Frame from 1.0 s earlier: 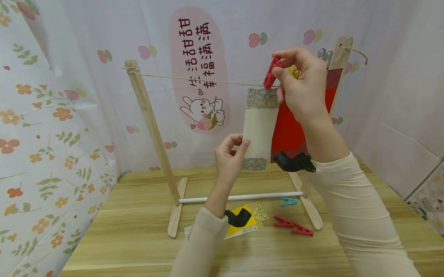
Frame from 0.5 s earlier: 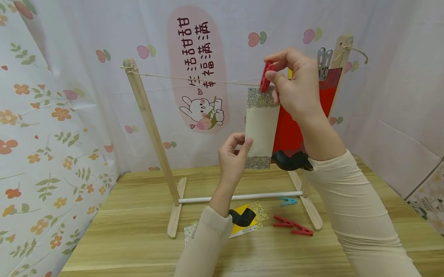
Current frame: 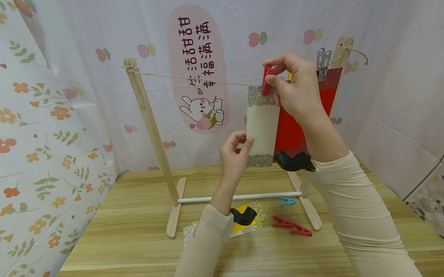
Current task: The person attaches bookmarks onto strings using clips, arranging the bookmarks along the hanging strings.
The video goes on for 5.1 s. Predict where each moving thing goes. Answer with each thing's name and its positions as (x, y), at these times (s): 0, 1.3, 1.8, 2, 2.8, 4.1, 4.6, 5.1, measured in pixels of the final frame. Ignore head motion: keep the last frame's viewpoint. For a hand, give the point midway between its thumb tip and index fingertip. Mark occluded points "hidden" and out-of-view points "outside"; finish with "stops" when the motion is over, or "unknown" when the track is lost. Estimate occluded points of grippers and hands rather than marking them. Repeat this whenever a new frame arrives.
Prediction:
left hand: (254, 137) (250, 153) (228, 170) (220, 176) (230, 202) (232, 225) stops
right hand: (267, 68) (271, 80) (290, 118) (296, 137) (282, 194) (285, 233) (280, 227) (276, 228)

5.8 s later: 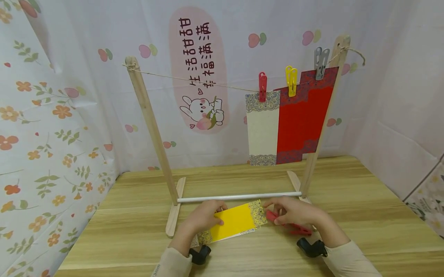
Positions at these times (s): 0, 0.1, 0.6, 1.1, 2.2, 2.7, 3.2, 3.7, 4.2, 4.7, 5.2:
yellow bookmark: (232, 222) (232, 222) (227, 214) (224, 205) (219, 173) (218, 159) (220, 149) (222, 141) (228, 136) stops
red clip: (272, 217) (271, 215) (270, 208) (266, 197) (252, 172) (246, 152) (244, 130) (248, 106) (246, 86) (239, 78) (239, 76)
left hand: (228, 220) (228, 220) (223, 211) (218, 203) (209, 179) (207, 167) (210, 159) (213, 153) (220, 147) (222, 145) (224, 146)
right hand: (271, 217) (269, 216) (267, 207) (265, 196) (252, 170) (247, 150) (246, 126) (251, 101) (250, 79) (241, 70) (240, 67)

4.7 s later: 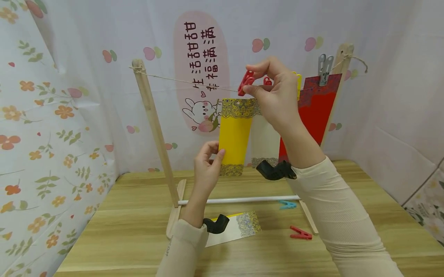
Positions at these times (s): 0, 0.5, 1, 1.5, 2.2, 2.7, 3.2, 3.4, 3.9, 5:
red clip: (246, 82) (245, 80) (243, 86) (243, 88) (241, 92) stops
left hand: (226, 148) (227, 149) (229, 146) (231, 143) (231, 148) (217, 163) (217, 179) (222, 187) (221, 211) (219, 232)
right hand: (248, 74) (246, 71) (241, 77) (241, 80) (240, 82) (247, 81) (272, 111) (276, 136) (283, 175) (285, 204)

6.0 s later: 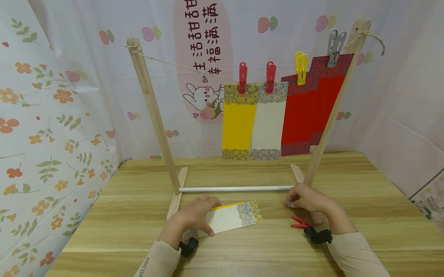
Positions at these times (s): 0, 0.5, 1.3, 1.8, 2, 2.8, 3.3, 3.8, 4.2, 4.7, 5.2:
cream bookmark: (222, 219) (220, 219) (217, 217) (215, 217) (215, 217) (204, 203) (194, 194) (194, 181) (191, 171) (193, 157) (196, 140)
blue clip: (291, 204) (292, 205) (288, 205) (284, 203) (282, 203) (271, 203) (264, 205) (245, 197) (237, 184) (230, 157) (225, 131)
left hand: (220, 221) (218, 222) (217, 212) (215, 209) (214, 208) (201, 197) (190, 190) (187, 180) (183, 172) (183, 157) (184, 142)
right hand: (290, 207) (289, 206) (284, 203) (280, 202) (279, 201) (269, 203) (262, 205) (246, 199) (238, 184) (231, 155) (228, 126)

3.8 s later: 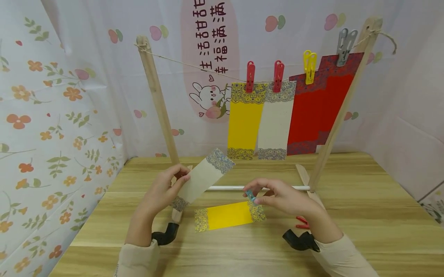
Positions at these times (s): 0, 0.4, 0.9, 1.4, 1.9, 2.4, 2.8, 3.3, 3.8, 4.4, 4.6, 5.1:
cream bookmark: (201, 178) (198, 169) (200, 154) (203, 138) (206, 123) (208, 119) (213, 120) stops
blue clip: (251, 196) (244, 183) (236, 155) (231, 130) (232, 101) (229, 74) (224, 62) (220, 64) (219, 69) (219, 72) stops
left hand: (192, 178) (189, 170) (189, 156) (190, 140) (195, 127) (197, 124) (200, 124) (202, 124) (203, 124) (204, 124) (206, 125) (204, 133)
right hand: (251, 198) (243, 183) (237, 154) (235, 125) (236, 94) (232, 61) (225, 47) (222, 48) (220, 53) (217, 58) (217, 58) (237, 61)

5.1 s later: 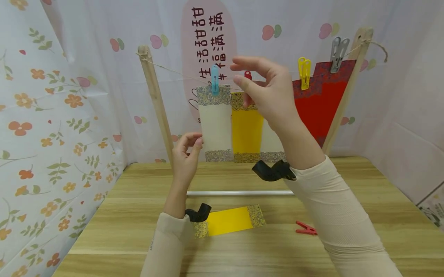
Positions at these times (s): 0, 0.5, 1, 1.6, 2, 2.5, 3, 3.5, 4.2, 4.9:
red clip: (306, 229) (306, 229) (306, 229) (306, 229) (306, 229) (306, 233) (306, 232) (306, 231) (299, 226) (295, 223)
left hand: (203, 137) (201, 157) (216, 185) (223, 203) (224, 212) (223, 220) (223, 225) (222, 225) (221, 224) (221, 221)
right hand: (235, 68) (269, 129) (288, 176) (298, 206) (298, 219) (304, 230) (304, 233) (302, 230) (295, 226) (292, 221)

